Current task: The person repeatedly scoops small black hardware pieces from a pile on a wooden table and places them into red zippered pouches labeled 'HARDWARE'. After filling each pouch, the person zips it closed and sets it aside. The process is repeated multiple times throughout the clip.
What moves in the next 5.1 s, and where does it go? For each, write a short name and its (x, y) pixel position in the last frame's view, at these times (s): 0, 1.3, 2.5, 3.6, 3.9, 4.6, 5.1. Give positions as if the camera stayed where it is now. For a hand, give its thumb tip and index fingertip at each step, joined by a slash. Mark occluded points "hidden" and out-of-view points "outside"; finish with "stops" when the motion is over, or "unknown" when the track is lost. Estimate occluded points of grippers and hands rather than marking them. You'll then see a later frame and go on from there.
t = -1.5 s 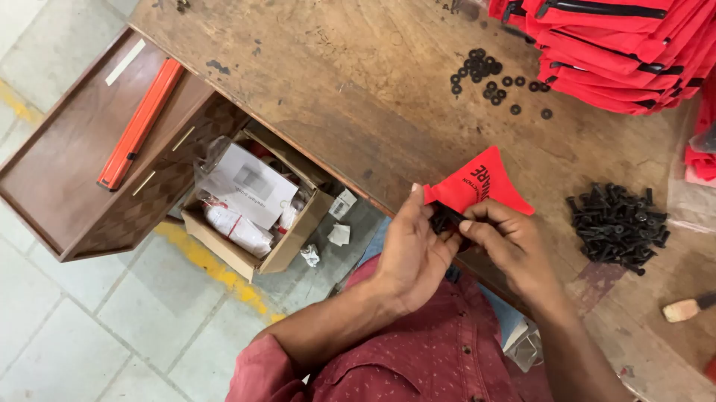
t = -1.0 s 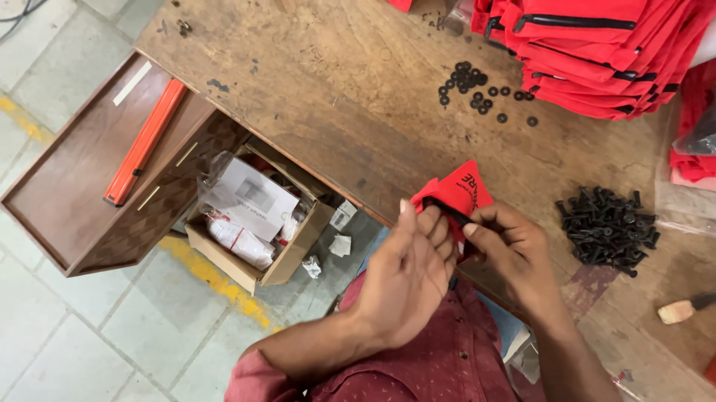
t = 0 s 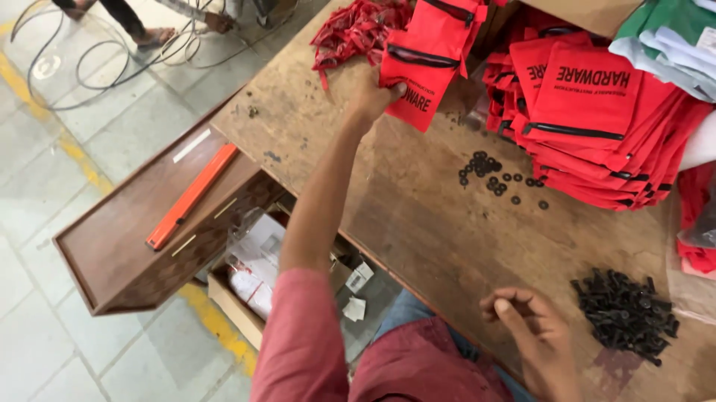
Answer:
red zippered HARDWARE pouch: (416, 80) (443, 91) stops
handful of black screws: hidden hidden hidden (526, 299) (553, 330) (561, 342) (555, 338)
left hand: (403, 86)/(405, 72) (579, 315)/(605, 313) (535, 314)/(575, 304) (520, 274)/(530, 299) (549, 302)/(572, 329) (545, 294)/(585, 329) (542, 294)/(582, 329)
right hand: (503, 307)/(498, 295) (600, 338)/(632, 335) (604, 358)/(620, 348) (622, 401)/(643, 387) (643, 398)/(659, 386) (586, 363)/(595, 344) (568, 350)/(573, 331)

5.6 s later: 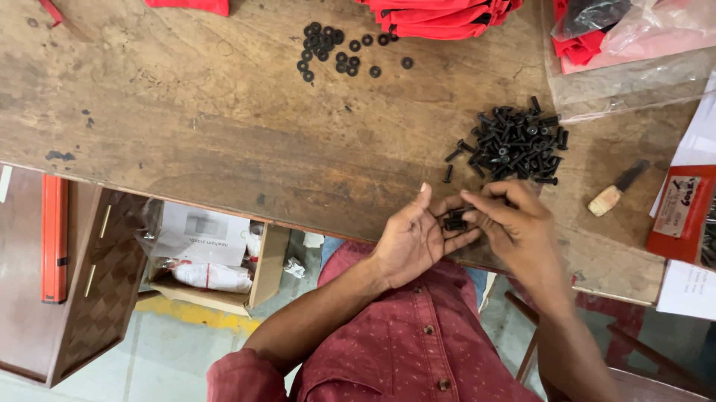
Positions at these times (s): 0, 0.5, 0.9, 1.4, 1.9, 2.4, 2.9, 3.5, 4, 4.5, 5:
red zippered HARDWARE pouch: outside outside outside outside outside outside outside (355, 124) (352, 159) (348, 170) (337, 185)
handful of black screws: (454, 221) (456, 217) (470, 214) (467, 216) (456, 216) (437, 212) (385, 226) (364, 256) (347, 230) (343, 227) (336, 233)
black Allen key: hidden hidden hidden hidden (472, 221) (449, 217) hidden hidden hidden hidden hidden
left hand: (422, 183)/(476, 198) (427, 185)/(485, 201) (436, 180)/(493, 195) (430, 181)/(485, 194) (426, 183)/(479, 192) (422, 191)/(449, 190) (380, 206)/(388, 209) (350, 225)/(373, 236) (325, 221)/(347, 204) (285, 213)/(335, 181) (264, 212)/(336, 182)
right hand: (471, 217)/(464, 191) (627, 244)/(640, 240) outside outside (484, 219)/(475, 204) (467, 201)/(474, 187) outside (367, 169)/(360, 158) (366, 189)/(363, 166) (363, 208)/(357, 188) (372, 194)/(370, 172)

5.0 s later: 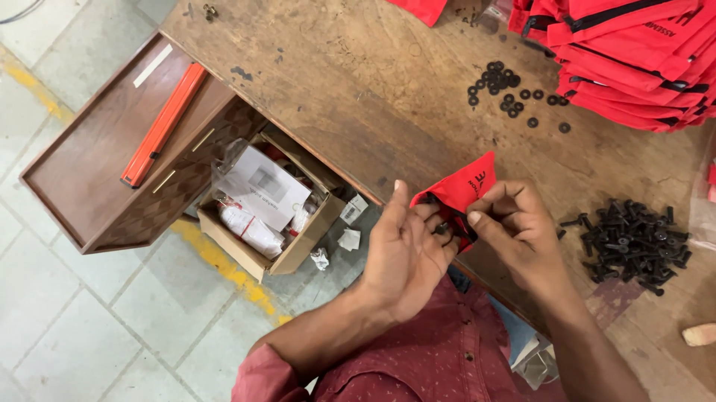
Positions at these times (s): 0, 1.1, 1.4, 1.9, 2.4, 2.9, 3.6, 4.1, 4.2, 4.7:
red zippered HARDWARE pouch: (459, 192) (458, 195) (474, 205) (418, 71) outside outside outside stops
left hand: (396, 181)/(463, 189) (459, 224)/(468, 223) (442, 258)/(460, 213) (385, 87)/(386, 61) (447, 20)/outside outside (472, 14)/outside (551, 265)/(572, 241) (552, 269)/(579, 239) (557, 249)/(579, 229)
right hand: (476, 217)/(485, 198) (478, 221)/(486, 208) (508, 210)/(526, 196) (523, 215)/(559, 185) (551, 231)/(571, 212) (517, 256)/(529, 238) (526, 264)/(540, 247) (601, 310)/(615, 299) (599, 307)/(614, 297) (574, 285)/(604, 283)

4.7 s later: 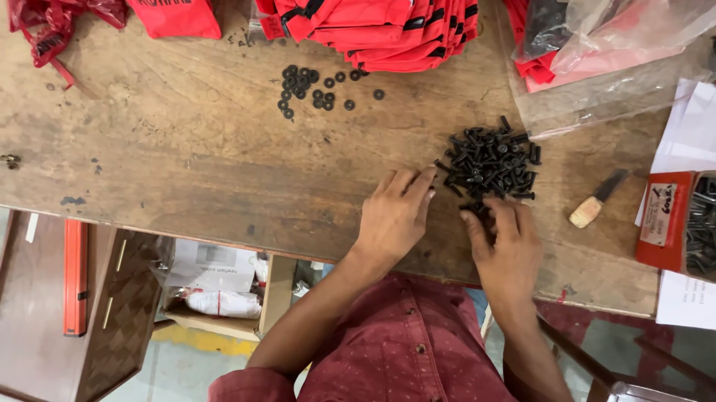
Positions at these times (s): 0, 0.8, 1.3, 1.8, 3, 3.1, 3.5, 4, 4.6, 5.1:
handful of black screws: hidden hidden (422, 210) (419, 232) (412, 223) (419, 222) (427, 223) (422, 223) (420, 222) (417, 217)
left hand: (431, 194)/(435, 167) (415, 213)/(431, 198) (416, 210)/(423, 208) (401, 210)/(440, 208) (364, 192)/(433, 184) (369, 192)/(439, 186) (376, 191)/(443, 185) (367, 192)/(436, 183) (376, 191)/(438, 181) (368, 190)/(431, 181)
right hand: (465, 216)/(487, 200) (494, 230)/(504, 218) (529, 244)/(528, 233) (422, 252)/(422, 237) unknown

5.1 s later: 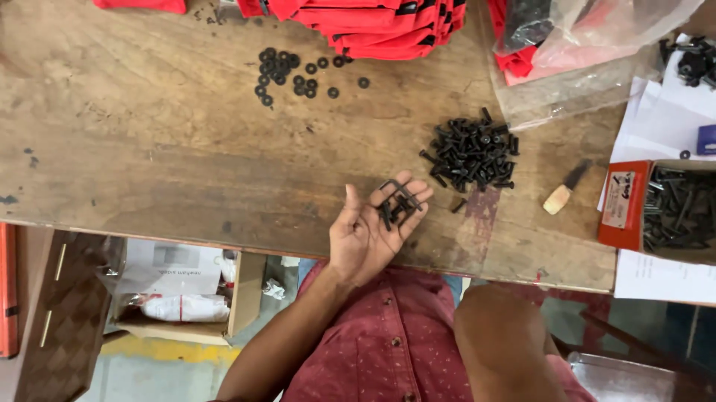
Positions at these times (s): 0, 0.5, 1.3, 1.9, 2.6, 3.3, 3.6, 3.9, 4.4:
red zippered HARDWARE pouch: hidden hidden (315, 41) (345, 160) (349, 150) (348, 145) (343, 161) (347, 171) (347, 182)
handful of black screws: (394, 211) (384, 213) (378, 242) (314, 264) (321, 252) (320, 254) (325, 251) (321, 245) (320, 240)
black Allen key: (402, 190) (393, 194) (380, 221) (300, 234) (307, 227) (308, 231) (311, 224) hidden hidden
left hand: (343, 184)/(406, 175) (334, 187)/(400, 176) (330, 216)/(391, 201) (292, 240)/(312, 225) (305, 233)/(318, 213) (307, 236)/(318, 217) (311, 233)/(320, 210) (290, 228)/(315, 209) (260, 218)/(315, 191)

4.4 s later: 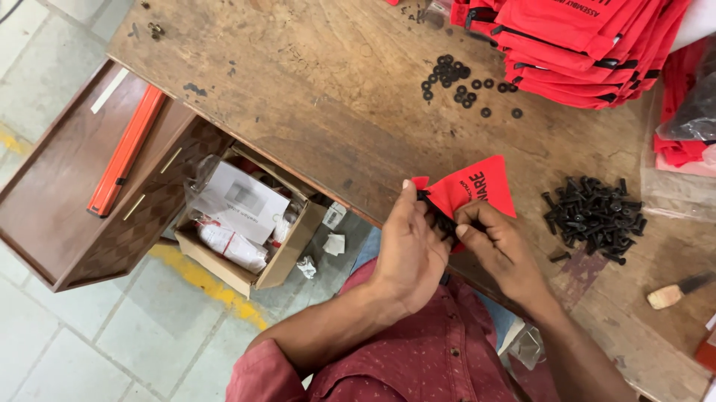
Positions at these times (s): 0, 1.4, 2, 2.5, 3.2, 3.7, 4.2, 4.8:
red zippered HARDWARE pouch: (470, 192) outside outside stops
left hand: (404, 183)/(453, 184) (328, 18)/outside (469, 128)/(480, 117) (564, 231)/(598, 219) (545, 237)/(565, 231) (532, 242)/(554, 233) (518, 260)/(535, 251) (506, 234)/(520, 240)
right hand: (464, 229)/(462, 228) (501, 230)/(504, 209) (568, 281)/(576, 276) (583, 293)/(595, 285) (571, 263)/(581, 251) (559, 272)/(574, 267) (561, 288)/(575, 287) (552, 291)/(567, 290)

